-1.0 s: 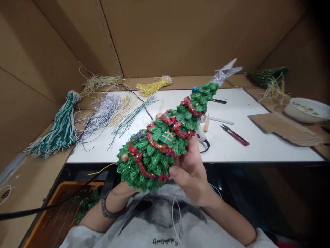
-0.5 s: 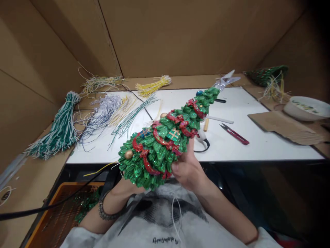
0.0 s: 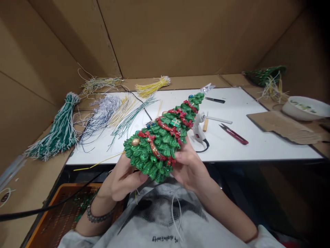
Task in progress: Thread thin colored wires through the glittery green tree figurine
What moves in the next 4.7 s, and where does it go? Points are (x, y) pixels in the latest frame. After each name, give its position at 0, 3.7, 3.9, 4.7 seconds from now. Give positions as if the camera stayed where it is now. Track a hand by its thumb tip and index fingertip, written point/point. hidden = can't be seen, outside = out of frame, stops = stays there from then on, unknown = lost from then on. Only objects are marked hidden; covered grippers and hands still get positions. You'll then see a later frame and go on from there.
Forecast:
glittery green Christmas tree figurine: (164, 138) (170, 121) stops
right hand: (171, 154)/(171, 117) (166, 138)/(176, 109) (174, 141)/(175, 109) (170, 148)/(167, 113)

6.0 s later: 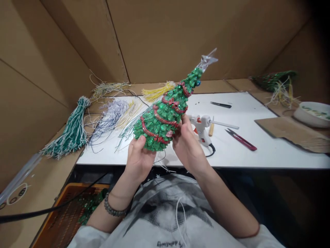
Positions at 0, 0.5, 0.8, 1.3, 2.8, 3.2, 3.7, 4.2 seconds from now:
glittery green Christmas tree figurine: (168, 116) (169, 116) (174, 119) (173, 120) (164, 116) (133, 106) (105, 98) (98, 96)
left hand: (145, 132)/(149, 124) (153, 141)/(154, 126) (163, 150)/(163, 143) (127, 129)/(155, 124) (147, 136)/(148, 125) (122, 127)/(121, 114) (96, 121)/(96, 108) (91, 121)/(88, 108)
right hand: (181, 122)/(171, 106) (177, 127)/(170, 109) (181, 129)/(170, 114) (182, 135)/(178, 107) (177, 132)/(181, 104) (170, 125)/(167, 129) (157, 128)/(158, 122) (149, 125)/(150, 119)

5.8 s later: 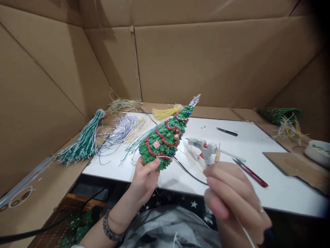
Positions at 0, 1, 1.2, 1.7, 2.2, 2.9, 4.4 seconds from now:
glittery green Christmas tree figurine: (166, 138) (171, 148) (174, 148) (176, 148) (176, 147) (179, 150) (177, 151)
thin yellow and white wire: (219, 193) (202, 193) (198, 199) (198, 200) (201, 202) (207, 206) (241, 180)
left hand: (160, 156)/(154, 140) (170, 163)/(165, 145) (172, 165)/(165, 144) (174, 166)/(168, 146) (175, 167)/(170, 145) (175, 170)/(169, 146) (159, 163)/(159, 144)
right hand: (205, 193)/(203, 176) (188, 165)/(181, 157) (186, 164)/(180, 157) (185, 161)/(182, 159) (188, 165)/(185, 167) (188, 166)/(189, 175) (241, 154)/(233, 154)

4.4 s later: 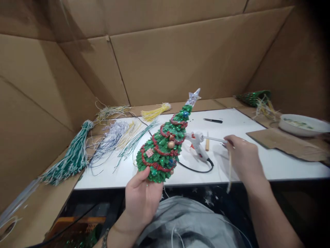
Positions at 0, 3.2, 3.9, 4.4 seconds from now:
glittery green Christmas tree figurine: (165, 145) (177, 150) (178, 152) (182, 155)
thin yellow and white wire: (229, 162) (215, 162) stops
wooden-handled awl: (207, 145) hidden (245, 195) (250, 216)
left hand: (148, 161)/(147, 142) (166, 167)/(165, 148) (166, 167)/(165, 148) (168, 175)/(167, 155)

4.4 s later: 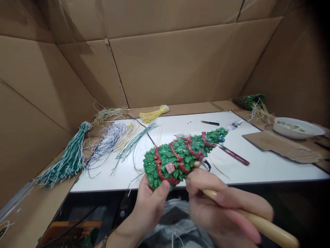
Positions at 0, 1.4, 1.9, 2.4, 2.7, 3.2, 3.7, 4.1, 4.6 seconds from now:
glittery green Christmas tree figurine: (180, 157) (177, 159) (169, 156) (155, 165) (154, 159) stops
wooden-handled awl: (247, 218) hidden (218, 181) (188, 162) (187, 151) (183, 154) (179, 151) (173, 154) (179, 151)
left hand: (167, 177)/(166, 157) (170, 180)/(166, 161) (163, 169)/(161, 164) (154, 157)/(154, 166) (148, 154)/(135, 166) (151, 157)/(150, 146) stops

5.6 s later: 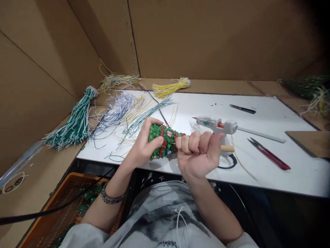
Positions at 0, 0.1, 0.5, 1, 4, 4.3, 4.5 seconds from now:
wooden-handled awl: (210, 147) (211, 150) (211, 153) (209, 155) (206, 147) stops
right hand: (224, 129)/(203, 152) (225, 133)/(202, 155) (220, 137)/(199, 158) (216, 138)/(196, 160) (241, 130)/(206, 152) (244, 138)/(207, 155) (242, 135)/(207, 154)

